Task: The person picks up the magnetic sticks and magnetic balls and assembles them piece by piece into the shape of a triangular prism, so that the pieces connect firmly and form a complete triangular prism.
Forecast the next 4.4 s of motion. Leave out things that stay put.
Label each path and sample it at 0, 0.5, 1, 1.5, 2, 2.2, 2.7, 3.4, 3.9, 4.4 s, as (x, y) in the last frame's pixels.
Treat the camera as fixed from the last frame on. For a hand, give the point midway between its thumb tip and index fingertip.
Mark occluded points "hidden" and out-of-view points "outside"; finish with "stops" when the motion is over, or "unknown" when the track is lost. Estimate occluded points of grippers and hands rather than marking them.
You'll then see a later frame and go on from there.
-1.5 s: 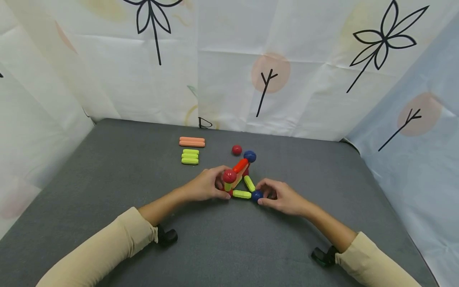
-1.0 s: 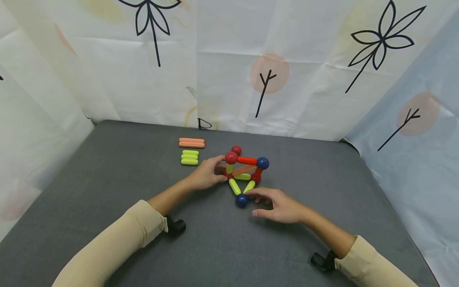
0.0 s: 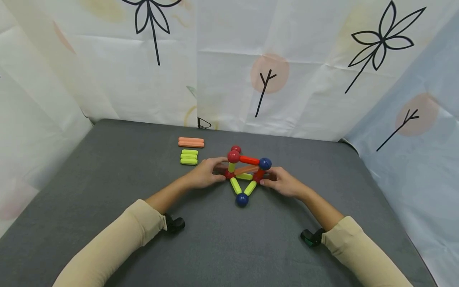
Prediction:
short lime magnetic stick: (189, 162) (189, 162) (187, 162) (191, 166) (228, 180) (239, 184) (243, 190) stops
red magnetic ball: (236, 149) (236, 149) (236, 149) (236, 149) (236, 149) (236, 149) (236, 149) (236, 149) (235, 148) (231, 138)
left hand: (227, 170) (201, 159) (189, 162) (193, 166) (230, 183) (241, 186) (242, 189) (229, 148) (236, 154) (229, 135)

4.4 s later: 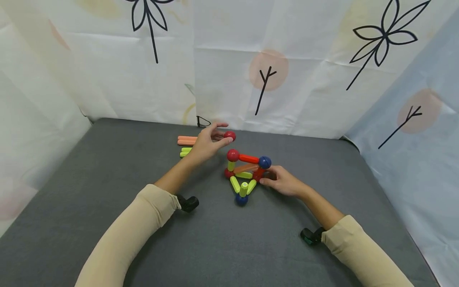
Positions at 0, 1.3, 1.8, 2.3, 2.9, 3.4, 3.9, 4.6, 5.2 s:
red magnetic ball: (230, 136) (248, 182) stops
long peach magnetic stick: (188, 143) (188, 143) (188, 143) (188, 144) (193, 138) (227, 173) (235, 178) stops
left hand: (229, 134) (219, 151) (189, 139) (181, 143) (195, 143) (228, 176) (235, 182) (219, 167) (189, 156)

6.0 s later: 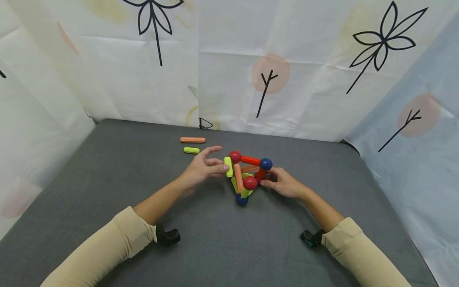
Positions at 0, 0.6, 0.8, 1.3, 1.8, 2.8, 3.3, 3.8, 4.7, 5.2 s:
short lime magnetic stick: (245, 193) (245, 193) (245, 193) (245, 193) (238, 192) (233, 174) stops
red magnetic ball: (250, 183) (250, 183) (250, 183) (250, 183) (244, 183) (237, 166) (235, 162) stops
long peach magnetic stick: (239, 179) (239, 179) (239, 179) (239, 179) (235, 177) (242, 169) (245, 164) stops
short lime magnetic stick: (229, 167) (240, 168) (241, 169) (242, 168) (240, 167) (245, 156) stops
long peach magnetic stick: (193, 140) (193, 140) (193, 140) (193, 140) (193, 140) (193, 140) (193, 140) (193, 140) (201, 151) (228, 179)
left hand: (224, 158) (235, 158) (236, 160) (236, 159) (230, 183) (229, 173) (197, 139) (187, 137) (189, 143) (217, 170)
right hand: (257, 179) (257, 179) (257, 179) (256, 180) (257, 186) (258, 187) (257, 190) stops

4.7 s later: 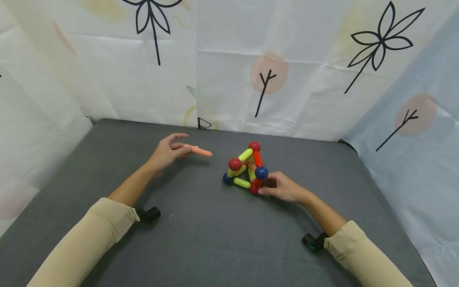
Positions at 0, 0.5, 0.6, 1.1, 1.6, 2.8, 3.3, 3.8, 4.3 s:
long peach magnetic stick: (199, 151) (227, 179) (231, 181) (242, 181) (244, 177) stops
short lime magnetic stick: (191, 150) (191, 150) (191, 150) (191, 150) (191, 150) (191, 150) (189, 149) (219, 144) (248, 167)
left hand: (188, 143) (216, 170) (221, 172) (232, 170) (234, 165) (198, 147) (188, 147) (215, 144) (246, 164)

